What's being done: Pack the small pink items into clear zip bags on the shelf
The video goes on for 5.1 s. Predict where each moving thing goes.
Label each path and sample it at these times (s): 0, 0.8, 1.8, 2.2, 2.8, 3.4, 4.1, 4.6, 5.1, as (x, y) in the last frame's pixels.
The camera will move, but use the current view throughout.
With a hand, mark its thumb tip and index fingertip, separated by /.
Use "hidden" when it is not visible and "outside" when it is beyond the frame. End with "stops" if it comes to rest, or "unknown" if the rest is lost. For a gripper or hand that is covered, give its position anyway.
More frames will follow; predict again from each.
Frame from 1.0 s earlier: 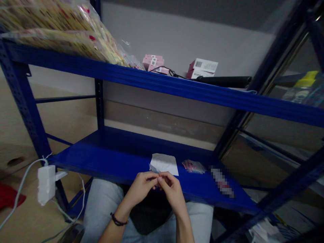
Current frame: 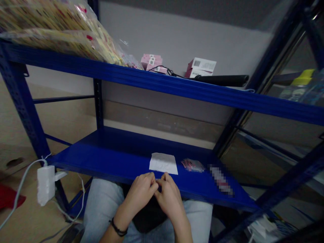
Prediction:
small clear zip bag: (158, 173) (158, 172) (143, 150) (140, 149) stops
small clear zip bag: hidden hidden hidden hidden hidden (198, 164) (182, 162) (158, 170) (153, 171)
left hand: (154, 183)/(155, 187) (163, 178)/(164, 168) (144, 157)/(147, 146) (146, 158)/(146, 148) (142, 158)/(143, 154) (142, 162)/(143, 160) (163, 168)/(166, 166) (159, 173)/(161, 172) (157, 173)/(158, 176)
right hand: (157, 187)/(154, 187) (176, 170)/(172, 167) (166, 149)/(165, 154) (163, 154)/(163, 156) (198, 158)/(200, 159) (203, 164)/(201, 165) (183, 162)/(183, 165) (159, 173)/(156, 173) (158, 175)/(155, 174)

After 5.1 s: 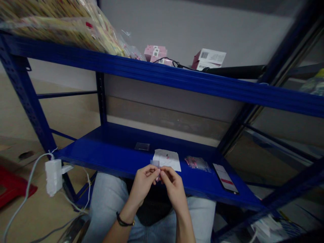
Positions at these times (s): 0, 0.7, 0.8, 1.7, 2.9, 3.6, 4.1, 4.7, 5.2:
small clear zip bag: (156, 167) (156, 167) (157, 168) (161, 183) (172, 175) (145, 145) hidden hidden hidden
left hand: (161, 170)/(161, 173) (160, 173)/(163, 180) (159, 172)/(162, 179) (166, 195)/(168, 175) (171, 174)/(174, 170) (148, 148)/(147, 139) (152, 152)/(150, 145) (152, 152)/(151, 145) (157, 143)/(156, 137)
right hand: (162, 172)/(159, 170) (162, 173)/(158, 175) (162, 173)/(159, 172) (165, 187)/(163, 182) unknown

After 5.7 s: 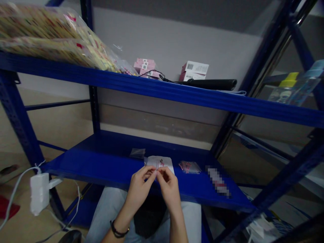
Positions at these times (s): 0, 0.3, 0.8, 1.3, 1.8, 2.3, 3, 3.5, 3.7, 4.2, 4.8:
small clear zip bag: (152, 164) (151, 171) (150, 172) (150, 172) (154, 183) (153, 185) (153, 171) (166, 180) (164, 181) (132, 146) hidden
left hand: (158, 172)/(159, 170) (153, 172)/(156, 174) (154, 172)/(155, 176) (152, 177)/(155, 183) (149, 177)/(149, 183) (159, 195)/(160, 173) (156, 175)/(158, 167) (164, 182)/(165, 180) (161, 183)/(165, 179) (137, 149)/(137, 143) (147, 159)/(146, 150)
right hand: (158, 172)/(156, 174) (155, 175)/(153, 175) (154, 175)/(151, 174) (153, 177)/(149, 179) (158, 180)/(154, 184) (157, 185)/(155, 180) (169, 168)/(167, 167) (169, 173)/(166, 175) (167, 175)/(164, 173) (173, 150)/(171, 153) (163, 157)/(162, 157)

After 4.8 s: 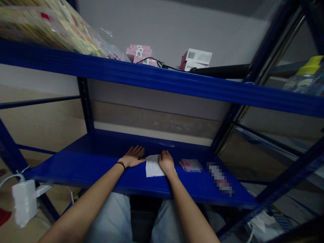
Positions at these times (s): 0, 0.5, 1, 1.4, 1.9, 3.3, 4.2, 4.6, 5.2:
small clear zip bag: hidden hidden hidden (195, 163) (161, 169) (154, 198) (150, 182) (167, 188) (137, 151)
left hand: (146, 159)/(144, 149) (159, 174)/(156, 163) (155, 174)/(155, 163) (156, 170)/(157, 163) (163, 175)/(164, 173) (152, 188)/(153, 194) (156, 185)/(157, 171) (167, 188)/(167, 182) (140, 157)/(141, 148)
right hand: (163, 156)/(162, 156) (182, 153)/(180, 153) (198, 163)/(198, 163) (200, 161)/(201, 163) (163, 175)/(162, 176) (154, 193)/(153, 196) (166, 180)/(165, 175) (170, 178)/(170, 178) (174, 159)/(170, 158)

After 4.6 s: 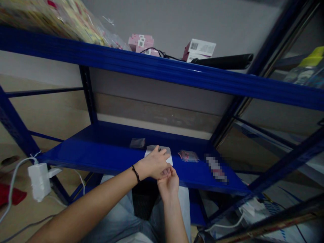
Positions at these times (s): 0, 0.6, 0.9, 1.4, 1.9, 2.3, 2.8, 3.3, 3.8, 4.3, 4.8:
small clear zip bag: (165, 172) (138, 141) (140, 142) hidden hidden hidden hidden hidden hidden hidden hidden
small clear zip bag: hidden hidden hidden hidden hidden hidden hidden (195, 157) (172, 150) (147, 163) (146, 167)
left hand: (166, 173)/(166, 168) (141, 146)/(142, 138) (141, 144)/(141, 137) (147, 149)/(145, 141) (151, 153)/(151, 141) (155, 163)/(156, 157) (152, 161)/(155, 157) (151, 160)/(154, 158) (166, 157)/(168, 154) (148, 166)/(152, 166) (150, 168)/(151, 173)
right hand: (169, 165)/(168, 165) (173, 149)/(169, 148) (165, 141)/(163, 145) (162, 145)/(162, 146) (163, 142)/(162, 145) (193, 143)/(190, 144) (197, 156)/(196, 157) (200, 157)/(200, 158) (174, 151)/(172, 152) (150, 168)/(148, 168) (151, 169)/(148, 172)

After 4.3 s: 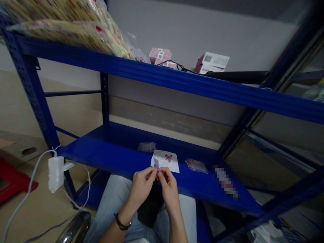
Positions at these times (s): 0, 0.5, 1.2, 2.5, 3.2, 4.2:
small clear zip bag: (156, 167) (155, 171) (159, 178) (162, 189) (174, 186) (135, 140)
left hand: (158, 170)/(161, 171) (159, 173)/(160, 178) (154, 176)/(155, 181) (169, 200)/(167, 181) (173, 189)/(174, 182) (139, 139)/(141, 135)
right hand: (159, 172)/(157, 172) (160, 174)/(157, 176) (164, 177)/(160, 179) (167, 194)/(165, 191) (176, 176)/(172, 177) unknown

